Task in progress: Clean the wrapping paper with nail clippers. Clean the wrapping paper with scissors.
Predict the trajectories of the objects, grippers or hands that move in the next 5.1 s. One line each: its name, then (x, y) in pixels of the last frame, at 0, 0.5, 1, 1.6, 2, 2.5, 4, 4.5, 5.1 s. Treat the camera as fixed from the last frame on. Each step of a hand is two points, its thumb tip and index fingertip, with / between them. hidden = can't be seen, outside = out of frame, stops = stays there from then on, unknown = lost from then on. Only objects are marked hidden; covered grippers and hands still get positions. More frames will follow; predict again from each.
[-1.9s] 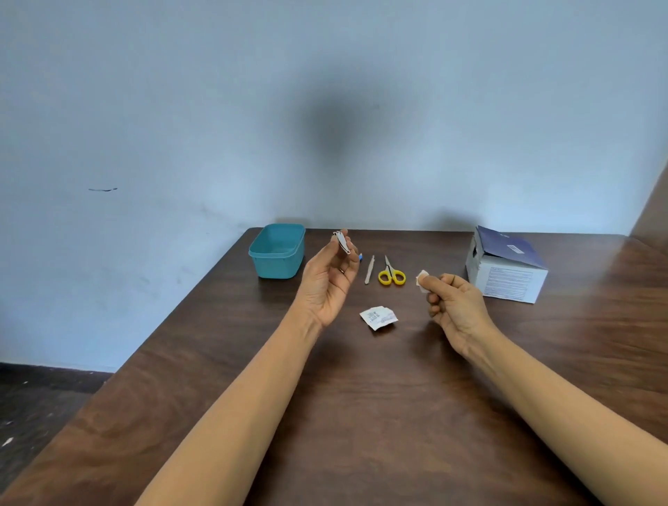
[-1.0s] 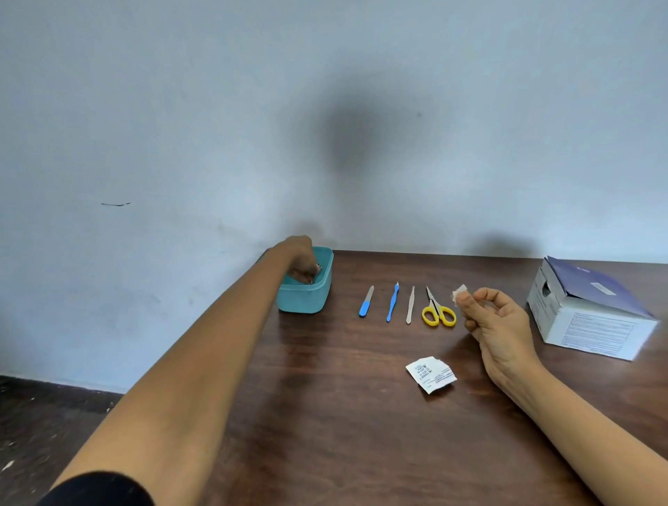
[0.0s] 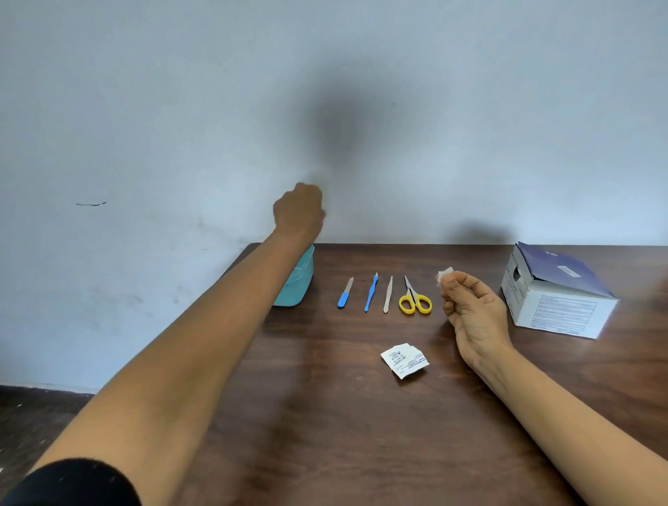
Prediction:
yellow-handled scissors: (412, 296) (412, 296) (443, 301) (492, 341) (460, 346) (498, 337) (516, 350) (520, 352) (522, 354)
small white wipe: (444, 275) (475, 278) (499, 301) (514, 371) (509, 375) (523, 387) (519, 350) (521, 349) (526, 349)
left hand: (312, 209)/(307, 206) (441, 312)/(427, 294) (440, 292)/(428, 291) (452, 338)/(477, 346) (382, 322)/(413, 326) (411, 324)/(446, 336) (491, 376)/(483, 386) (498, 381)/(487, 385) (503, 386)/(494, 389)
right hand: (442, 278)/(452, 274) (468, 283)/(477, 273) (488, 305)/(500, 294) (511, 380)/(505, 364) (498, 379)/(510, 371) (541, 421)/(507, 371) (529, 351)/(529, 336) (513, 350)/(514, 351) (513, 342)/(523, 373)

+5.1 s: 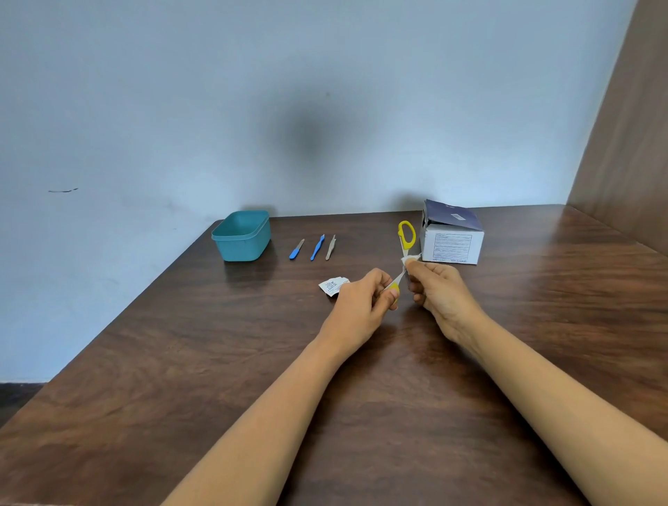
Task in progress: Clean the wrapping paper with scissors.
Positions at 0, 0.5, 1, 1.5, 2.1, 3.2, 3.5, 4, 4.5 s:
small white wipe: (409, 261) (412, 263) (416, 258) (417, 256) (434, 249) (407, 276) (403, 272) (395, 278) (397, 273)
left hand: (394, 286)/(390, 291) (400, 289)/(398, 296) (402, 290)/(399, 297) (400, 289)/(398, 296) (391, 282)/(390, 289) (386, 278)/(385, 283) (389, 280)/(388, 285) (381, 281)/(382, 288) (383, 281)/(383, 287)
right hand: (403, 259)/(406, 275) (404, 260)/(412, 278) (408, 257)/(411, 271) (412, 254)/(411, 266) (432, 251)/(436, 248) (406, 280)/(405, 279) (402, 272)/(403, 274) (392, 277)/(396, 288) (397, 274)/(397, 283)

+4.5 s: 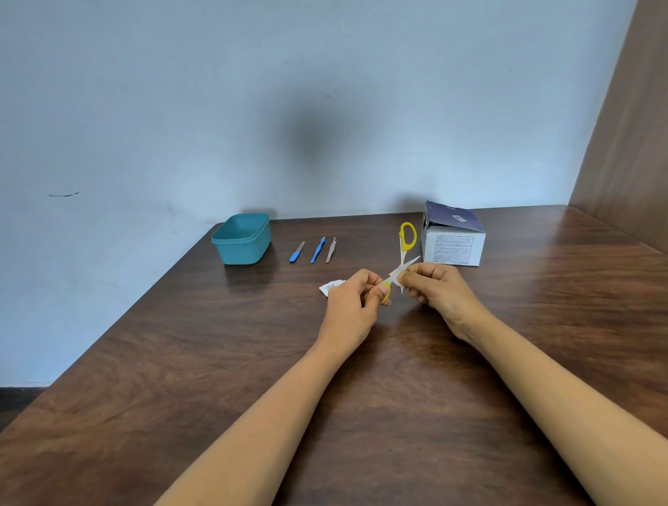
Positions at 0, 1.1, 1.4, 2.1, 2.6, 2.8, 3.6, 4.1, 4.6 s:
yellow-handled scissors: (402, 267) (401, 267) (398, 265) (391, 255) (406, 269) (406, 270) (407, 288) (390, 286) (378, 279)
small white wipe: (398, 275) (397, 283) (394, 289) (421, 260) (427, 250) (428, 251) (410, 260) (394, 283) (401, 293)
left hand: (384, 283)/(384, 290) (383, 283)/(384, 289) (378, 282)/(382, 288) (371, 272)/(377, 277) (382, 279)/(385, 287) (380, 280)/(386, 286) (375, 271)/(382, 275) (367, 269)/(377, 270) (354, 264)/(363, 263)
right hand: (398, 276)/(398, 285) (397, 282)/(399, 285) (395, 291)/(397, 294) (420, 265)/(422, 263) (426, 251)/(427, 253) (427, 249)/(426, 250) (410, 260)/(405, 262) (390, 285)/(396, 290) (397, 295)/(401, 299)

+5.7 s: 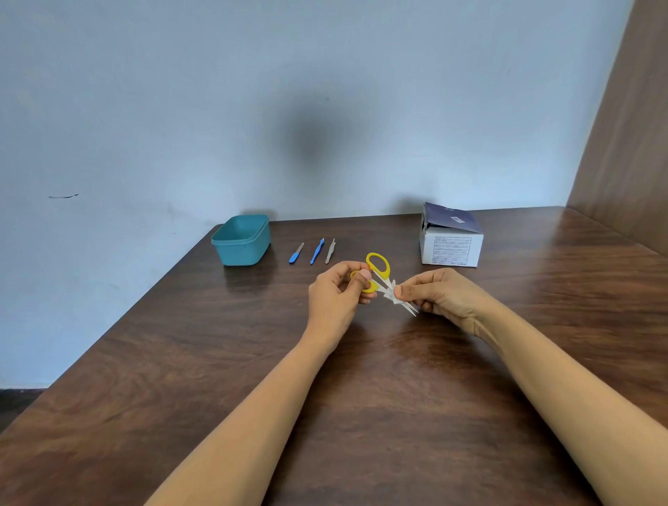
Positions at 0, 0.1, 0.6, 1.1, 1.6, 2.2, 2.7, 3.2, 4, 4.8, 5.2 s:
yellow-handled scissors: (385, 288) (388, 290) (399, 292) (410, 284) (392, 274) (386, 283) (381, 246) (368, 243) (370, 249) (393, 266) (379, 260)
small white wipe: (392, 292) (391, 290) (395, 276) (420, 255) (431, 253) (435, 281) (419, 268) (395, 278) (385, 289) (389, 278) (383, 279)
left hand: (363, 272)/(370, 271) (367, 274)/(373, 274) (377, 278)/(379, 286) (375, 273)/(380, 277) (355, 266)/(361, 269) (350, 263)/(356, 261) (333, 252)/(350, 264) (380, 269)/(390, 292) (373, 277)/(362, 306) (390, 290)/(378, 315) (379, 285)/(375, 313)
right hand: (391, 294)/(395, 297) (389, 292)/(392, 295) (394, 277)/(389, 281) (417, 252)/(412, 255) (432, 250)/(429, 256) (427, 274)/(431, 284) (414, 265)/(404, 270) (396, 279)/(383, 271) (381, 288)/(379, 289) (387, 275)/(391, 282) (382, 281)/(382, 285)

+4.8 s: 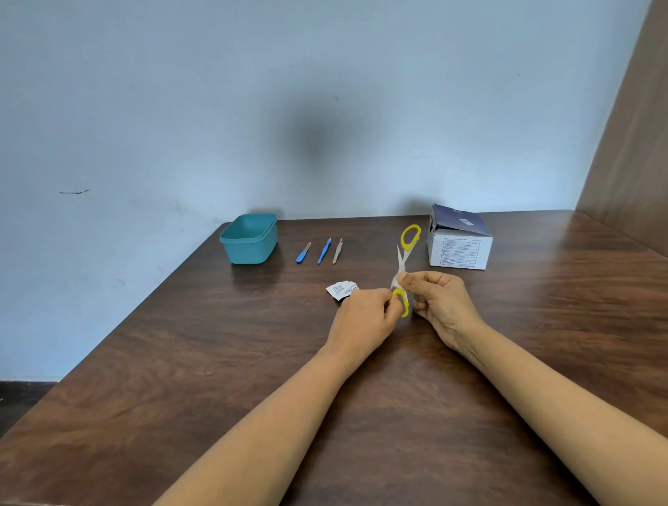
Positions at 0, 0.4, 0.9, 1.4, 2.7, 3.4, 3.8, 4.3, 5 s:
yellow-handled scissors: (402, 268) (388, 261) (402, 268) (400, 268) (419, 270) (419, 271) (412, 267) (401, 258) (420, 271)
small white wipe: (398, 280) (392, 281) (397, 275) (396, 281) (423, 261) (428, 259) (410, 266) (396, 290) (437, 253)
right hand: (396, 277)/(400, 283) (391, 282)/(391, 287) (399, 271)/(394, 276) (394, 279)/(393, 285) (424, 258)/(425, 260) (431, 253)/(436, 258) (408, 263)/(407, 266) (390, 290)/(394, 298) (436, 249)/(446, 255)

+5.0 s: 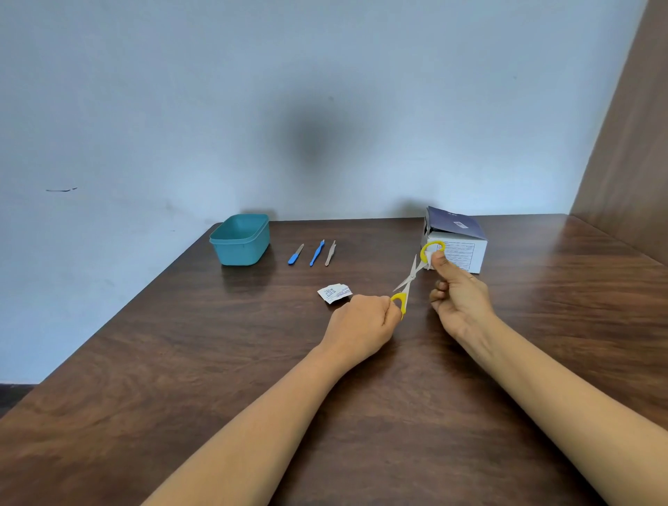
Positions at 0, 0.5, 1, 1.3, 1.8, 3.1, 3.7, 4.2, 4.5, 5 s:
yellow-handled scissors: (413, 274) (413, 271) (414, 265) (415, 263) (383, 254) (392, 283) (399, 284) stops
small white wipe: (431, 256) (442, 243) (446, 239) (449, 238) (419, 252) (403, 287) (400, 278) stops
left hand: (399, 296)/(379, 324) (399, 294)/(379, 324) (395, 288)/(376, 317) (394, 285)/(376, 314) (373, 283)/(371, 307) (378, 285)/(369, 312) (384, 287)/(371, 314) (394, 290)/(377, 315) (385, 285)/(371, 312) (391, 286)/(375, 314)
right hand: (429, 252)/(439, 258) (441, 238)/(444, 247) (451, 234)/(455, 251) (454, 231)/(457, 250) (420, 248)/(415, 255) (395, 284)/(399, 288) (394, 273)/(395, 282) (402, 264)/(399, 278) (396, 269)/(394, 280) (397, 267)/(400, 286)

